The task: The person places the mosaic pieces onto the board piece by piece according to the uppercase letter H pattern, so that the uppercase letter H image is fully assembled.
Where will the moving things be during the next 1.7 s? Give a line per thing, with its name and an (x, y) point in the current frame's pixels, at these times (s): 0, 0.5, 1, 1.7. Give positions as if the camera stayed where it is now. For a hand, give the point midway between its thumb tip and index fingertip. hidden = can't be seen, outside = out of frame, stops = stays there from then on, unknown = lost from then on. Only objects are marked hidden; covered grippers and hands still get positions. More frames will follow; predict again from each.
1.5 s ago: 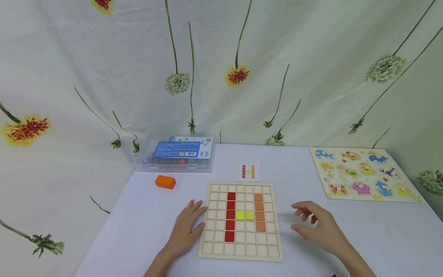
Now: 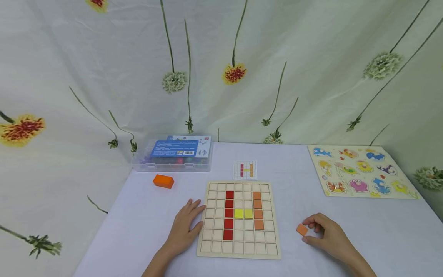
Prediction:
orange square mosaic tile: (302, 229) (302, 226) (292, 220) (265, 231)
right hand: (293, 230) (295, 227) (285, 221) (258, 233)

